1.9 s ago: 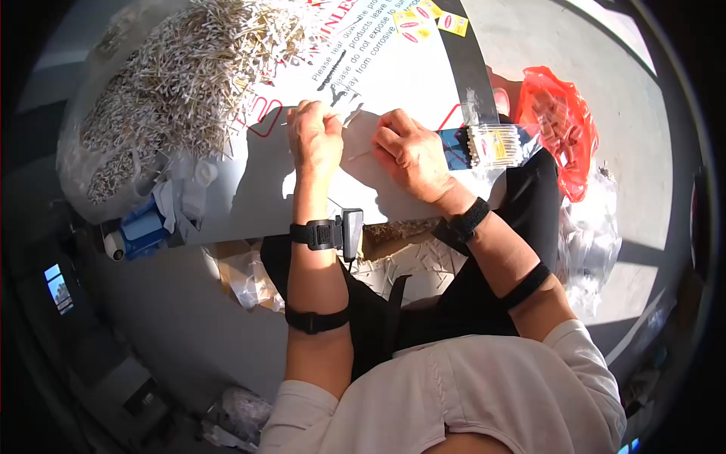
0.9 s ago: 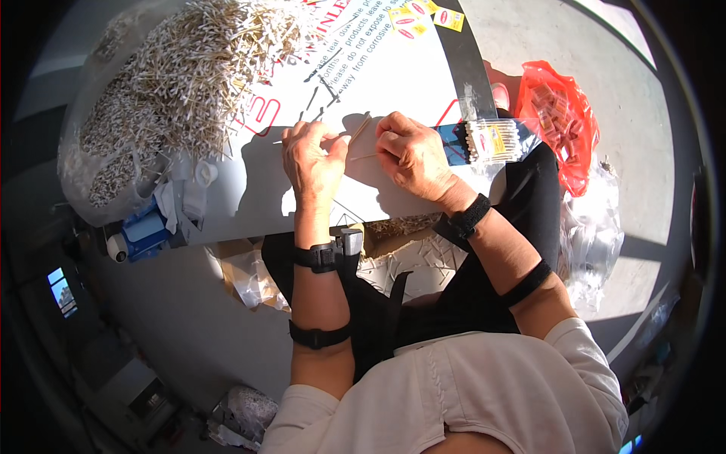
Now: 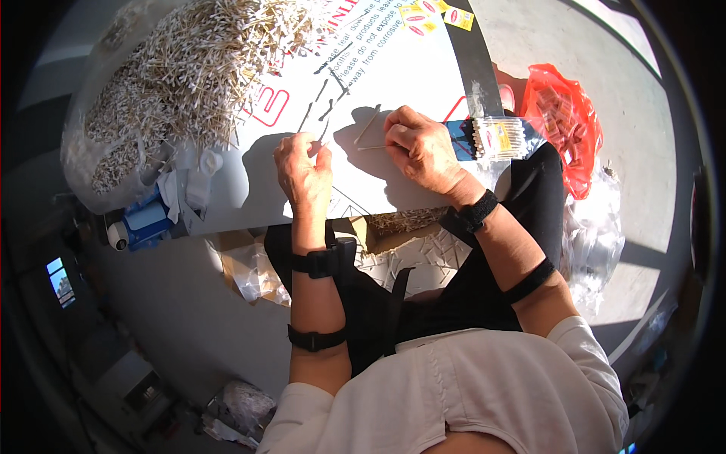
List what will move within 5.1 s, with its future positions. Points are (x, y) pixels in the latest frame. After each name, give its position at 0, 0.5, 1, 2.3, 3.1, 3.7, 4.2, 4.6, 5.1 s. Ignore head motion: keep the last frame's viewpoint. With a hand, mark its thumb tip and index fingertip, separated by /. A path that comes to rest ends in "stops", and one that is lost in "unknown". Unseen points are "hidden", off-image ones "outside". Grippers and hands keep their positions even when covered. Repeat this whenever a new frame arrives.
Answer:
left hand: (320, 146)/(314, 141) (343, 216)/(340, 212) (295, 110)/(290, 109) (345, 101)/(346, 96) (370, 139)/(373, 119) (350, 142)/(324, 113) (340, 82)/(330, 59) (317, 34)/(326, 24) (363, 88)/(358, 66)
right hand: (394, 145)/(397, 146) (388, 145)/(378, 126) (391, 143)/(393, 141) (390, 146)/(391, 140) (420, 109)/(414, 87) (422, 113)/(413, 87) (421, 118)/(412, 95) (418, 120)/(409, 106) (415, 119)/(408, 106)

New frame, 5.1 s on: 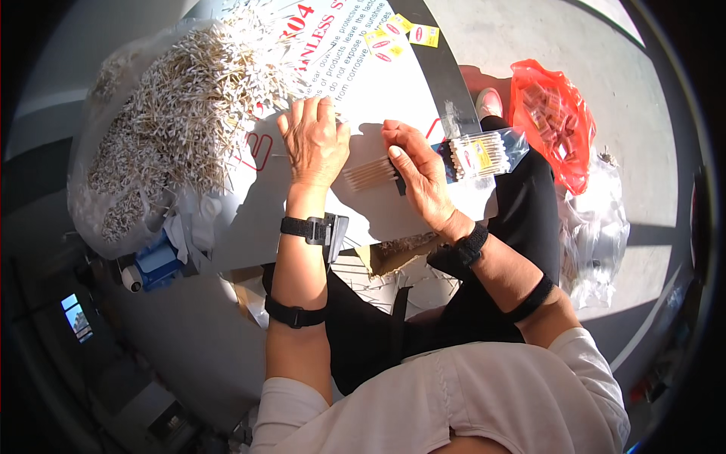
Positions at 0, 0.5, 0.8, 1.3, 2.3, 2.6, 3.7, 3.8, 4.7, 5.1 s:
left hand: (341, 123)/(332, 103) (317, 137)/(317, 131) (306, 130)/(303, 125) (326, 122)/(326, 119) (333, 104)/(333, 95) (320, 84)/(322, 84) (274, 237)/(273, 230) (291, 221)/(290, 217) (316, 160)/(313, 157) (328, 140)/(328, 128)

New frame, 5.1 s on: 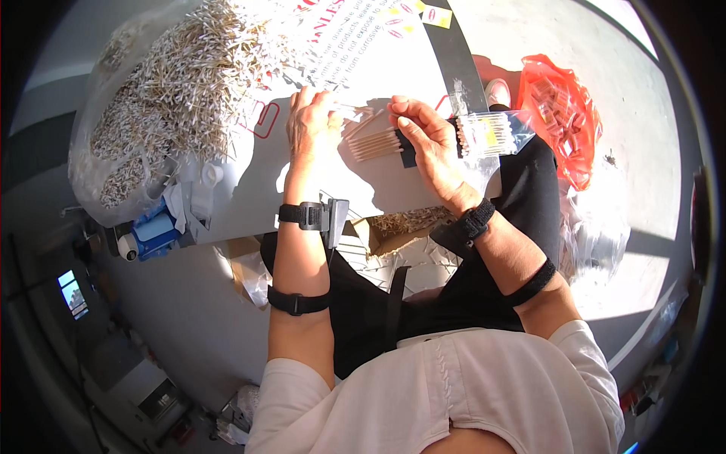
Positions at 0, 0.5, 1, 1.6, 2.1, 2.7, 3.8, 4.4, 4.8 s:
left hand: (335, 111)/(336, 100) (316, 109)/(314, 105) (335, 127)/(334, 121) (324, 114)/(319, 106) (328, 118)/(324, 113) (361, 115)/(356, 95) (355, 137)/(354, 127) (361, 124)/(363, 120) (335, 118)/(333, 95)

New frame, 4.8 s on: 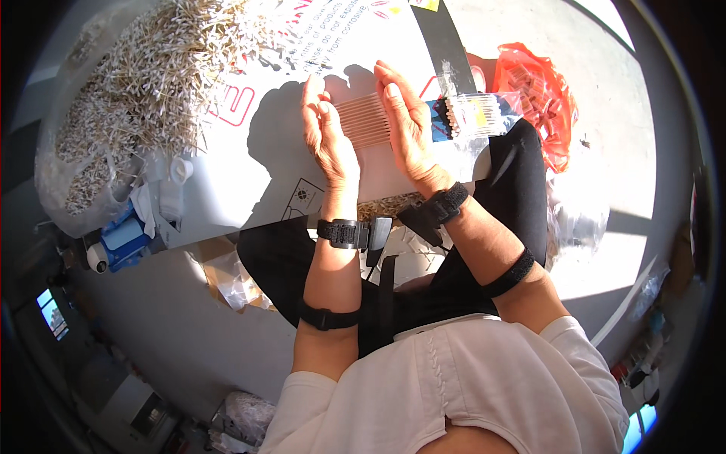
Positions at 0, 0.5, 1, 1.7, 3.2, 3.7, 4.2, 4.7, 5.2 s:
left hand: (319, 99)/(314, 77) (308, 131)/(294, 112) (361, 156)/(330, 124) (394, 149)/(356, 98) unknown
right hand: (385, 89)/(373, 69) (422, 97)/(412, 83) (399, 175)/(398, 172) (400, 130)/(397, 126) (397, 121)/(395, 112) (397, 123)/(394, 116) (394, 115)/(391, 107) (391, 102)/(387, 97) (390, 105)/(388, 98)

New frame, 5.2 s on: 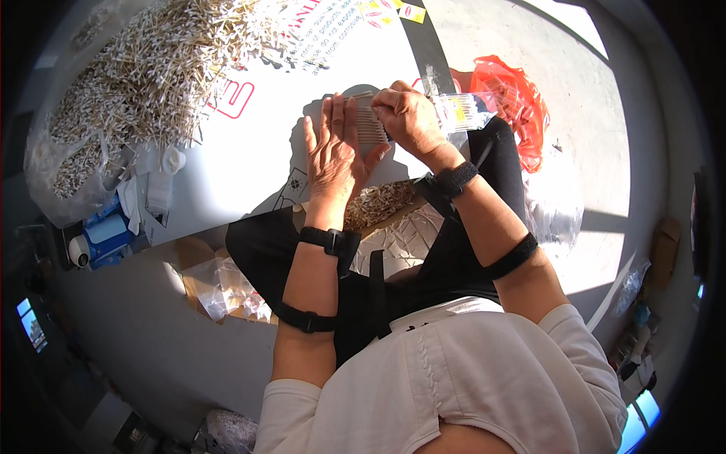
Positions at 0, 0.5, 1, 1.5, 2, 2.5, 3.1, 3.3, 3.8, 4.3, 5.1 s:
row of cotton swabs: (363, 120) (366, 125) (365, 123) (366, 119) (367, 117) (366, 121) (367, 117) (367, 117) (367, 118) (371, 123) (416, 114)
small bunch of cotton swabs: (363, 95) (351, 74) hidden hidden hidden hidden hidden hidden hidden hidden (344, 74)
right hand: (378, 105)/(376, 99) (372, 72)/(370, 63) (378, 139)/(366, 106) (387, 147)/(377, 110) (374, 166)/(381, 106) (379, 168)/(384, 115) (387, 119)/(390, 115) (388, 112)/(386, 98) (380, 114)/(374, 83) (383, 139)/(368, 109) (435, 131)/(443, 90)

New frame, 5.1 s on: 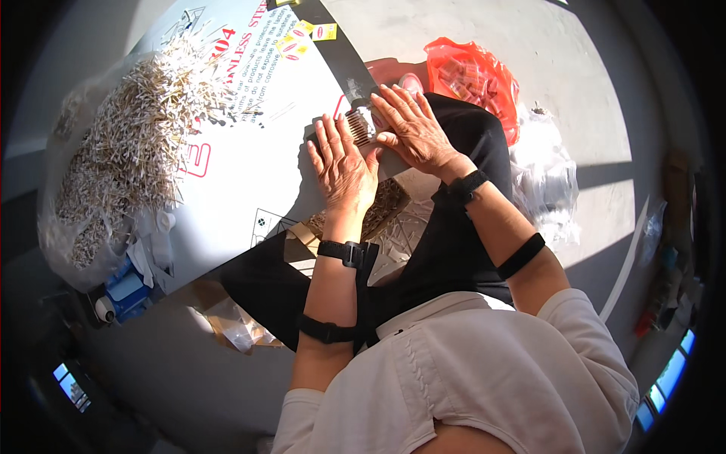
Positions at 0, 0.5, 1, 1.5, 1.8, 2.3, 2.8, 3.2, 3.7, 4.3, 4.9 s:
small bunch of cotton swabs: (276, 115) (276, 115) (276, 115) (276, 115) (276, 115) (276, 115) (276, 115) (276, 115) (276, 115) (276, 115) (310, 141)
left hand: (377, 147)/(337, 115) (356, 133)/(314, 110) (347, 128)/(324, 109) (355, 157)/(353, 151) (348, 155)/(350, 149) (347, 126)/(318, 103) (347, 113)/(326, 92) (374, 109)/(355, 81) (347, 124)/(330, 103) (368, 118)/(343, 96) (298, 153)/(297, 148)
right hand: (375, 139)/(375, 96) (398, 106)/(404, 79) (395, 93)/(390, 87) (394, 91)/(389, 88) (394, 92)/(388, 88) (398, 91)/(388, 89) (399, 92)/(387, 98) (401, 92)/(389, 105) (407, 89)/(395, 97) (413, 88)/(400, 104) (353, 162)/(351, 155)

